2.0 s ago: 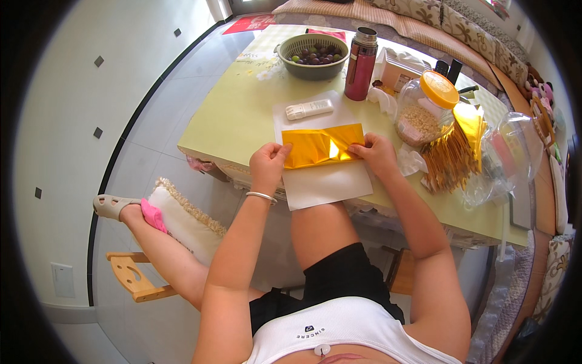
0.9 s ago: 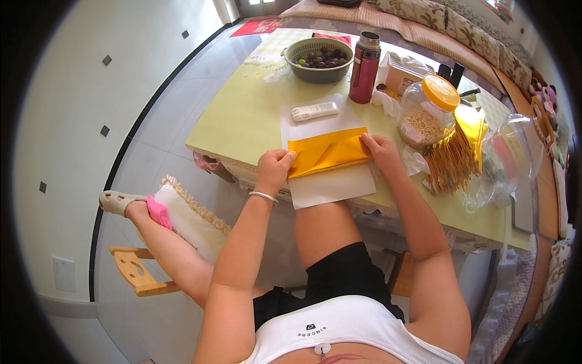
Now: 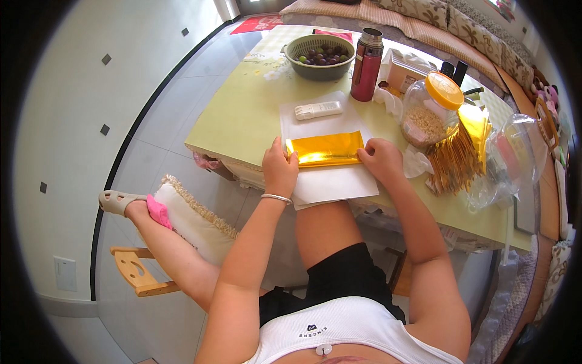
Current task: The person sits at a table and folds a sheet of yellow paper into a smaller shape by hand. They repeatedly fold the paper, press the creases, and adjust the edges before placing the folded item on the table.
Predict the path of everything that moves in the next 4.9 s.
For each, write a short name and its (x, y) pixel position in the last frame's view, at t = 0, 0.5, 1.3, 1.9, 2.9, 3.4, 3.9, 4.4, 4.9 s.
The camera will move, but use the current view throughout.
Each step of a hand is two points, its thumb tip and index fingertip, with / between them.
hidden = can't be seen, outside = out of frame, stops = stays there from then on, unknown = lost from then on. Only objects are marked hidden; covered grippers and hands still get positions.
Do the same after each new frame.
left hand: (294, 153)/(279, 137) (296, 149)/(280, 134) (318, 179)/(325, 156) (303, 194)/(299, 156) (294, 147)/(287, 128) (292, 141)/(292, 138) (289, 141)/(288, 144) (293, 153)/(291, 157) (294, 160)/(290, 162)
right hand: (360, 152)/(368, 155) (361, 152)/(368, 155) (360, 152)/(367, 145) (346, 191)/(351, 154) (356, 145)/(355, 132) (356, 143)/(362, 125) (359, 134)/(358, 137) (363, 148)/(365, 153) (364, 153)/(365, 158)

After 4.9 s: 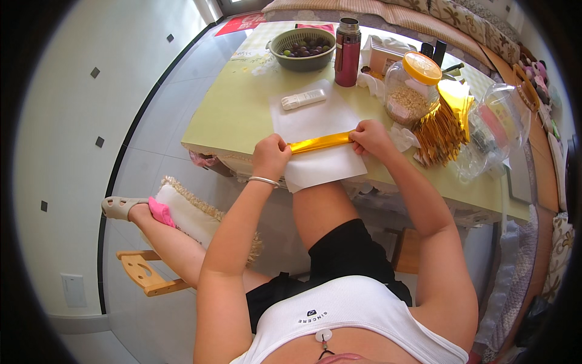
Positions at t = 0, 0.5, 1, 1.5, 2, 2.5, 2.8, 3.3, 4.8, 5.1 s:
gold foil paper sheet: (320, 142) (323, 142) (320, 143) (316, 145) (317, 144) (328, 131) (299, 134) (324, 132) (315, 140) (314, 139)
white paper sheet: (324, 164) (324, 164) (324, 164) (324, 164) (324, 164) (329, 151) (343, 138) (332, 150) (325, 151) (325, 151)
left hand: (287, 147)/(283, 149) (301, 149)/(312, 142) (304, 159)/(307, 137) (298, 162)/(293, 149) (291, 152)/(292, 150) (310, 135)/(310, 137) (288, 136)/(299, 132) (319, 155)/(314, 140) (327, 170)/(316, 143) (328, 171)/(315, 140)
right hand: (352, 135)/(354, 140) (348, 136)/(349, 123) (320, 177)/(319, 144) (345, 152)/(341, 137) (342, 145)/(341, 142) (342, 134)/(340, 127) (347, 128)/(358, 91) (348, 164)/(344, 159) (341, 137)/(349, 136) (344, 132)/(350, 132)

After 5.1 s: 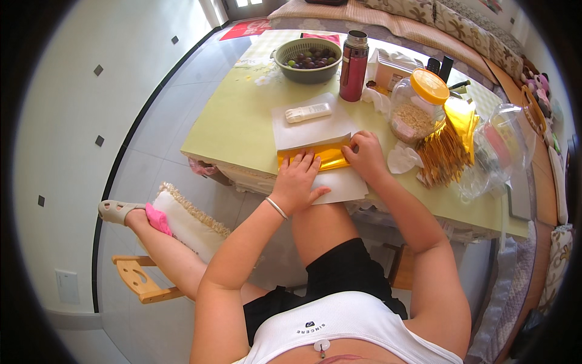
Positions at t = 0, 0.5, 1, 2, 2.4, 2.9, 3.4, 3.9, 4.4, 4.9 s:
gold foil paper sheet: (316, 155) (316, 154) (313, 154) (308, 144) (308, 143) (308, 143) (306, 152) (314, 158) stops
left hand: (329, 188)/(317, 156) (329, 188)/(320, 156) (325, 194)/(317, 157) (320, 161)/(313, 162) (320, 158)/(313, 161) (319, 155)/(311, 157) (283, 166)/(289, 161) (297, 171)/(299, 167) (299, 160)/(292, 138) (299, 160)/(292, 140)
right hand: (346, 149)/(353, 149) (347, 146)/(353, 147) (322, 187)/(328, 149) (334, 153)/(335, 149) (333, 156)/(333, 136) (321, 186)/(326, 151) (328, 191)/(315, 167) (324, 175)/(327, 172) (322, 171)/(324, 166) (319, 167)/(311, 156)

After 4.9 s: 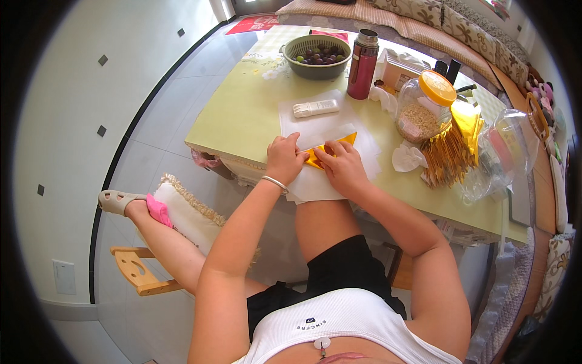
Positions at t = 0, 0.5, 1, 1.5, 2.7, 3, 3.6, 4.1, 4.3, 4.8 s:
gold foil paper sheet: (318, 155) (318, 155) (325, 157) (331, 159) (324, 169) (321, 172) (297, 174) (277, 208) (280, 217) (293, 212)
left hand: (304, 155)/(299, 134) (300, 168)/(305, 158) (307, 157)/(306, 153) (312, 156)/(310, 145) (299, 175)/(302, 163) (292, 171)/(295, 165) (261, 192)/(260, 191) (246, 227)/(240, 219) (248, 234)/(243, 228) (262, 230)/(259, 224)
right hand: (325, 163)/(317, 151) (324, 164)/(317, 151) (337, 149)/(323, 120) (346, 145)/(330, 139) (351, 176)/(343, 156) (352, 170)/(344, 159) (336, 175)/(335, 171) (319, 206)/(315, 200) (319, 210)/(317, 208) (335, 204)/(332, 201)

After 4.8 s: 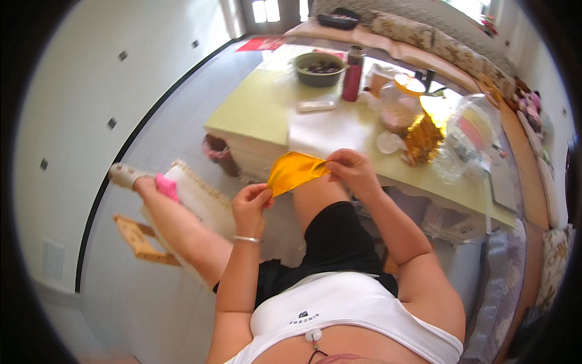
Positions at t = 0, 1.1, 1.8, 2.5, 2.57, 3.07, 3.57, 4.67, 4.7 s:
small wooden chair: (139, 240) (139, 240) (139, 240) (147, 238) (145, 239) (142, 240) (136, 240) (127, 285) (127, 285)
left hand: (268, 189)/(266, 185) (260, 225)/(261, 223) (163, 255)/(142, 256) (144, 238)/(145, 238) (140, 241)/(140, 241) (139, 240)/(136, 241) (139, 241)/(136, 243) (160, 255)/(142, 236) (175, 243)/(158, 221)
right hand: (328, 162)/(327, 161) (441, 89)/(438, 87) (366, 121)/(361, 109) (346, 154)/(336, 136) (339, 158)/(328, 138) (346, 155)/(337, 134) (379, 162)/(375, 151) (318, 153)/(312, 126) (320, 152)/(314, 125)

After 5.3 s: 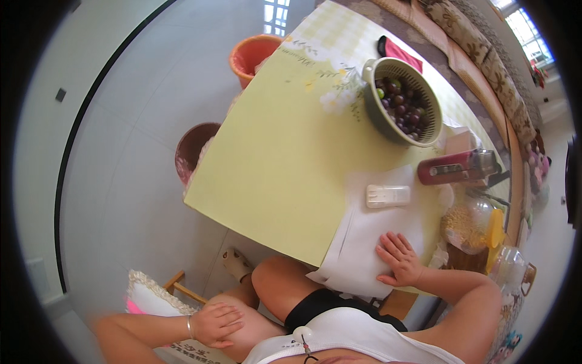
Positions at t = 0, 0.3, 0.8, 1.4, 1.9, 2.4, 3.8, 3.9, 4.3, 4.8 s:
left hand: (234, 342)/(243, 325) (235, 342)/(247, 325) (214, 352)/(204, 330) (162, 331)/(160, 320) (105, 324)/(107, 320) (43, 200)/(46, 202) outside outside outside outside
right hand: (378, 278)/(377, 247) (373, 276)/(372, 247) (369, 278)/(365, 248) (399, 293)/(396, 295) (233, 202)/(239, 202) (73, 79)/(95, 73) (296, 4)/(300, 12) (291, 11)/(289, 17) outside outside

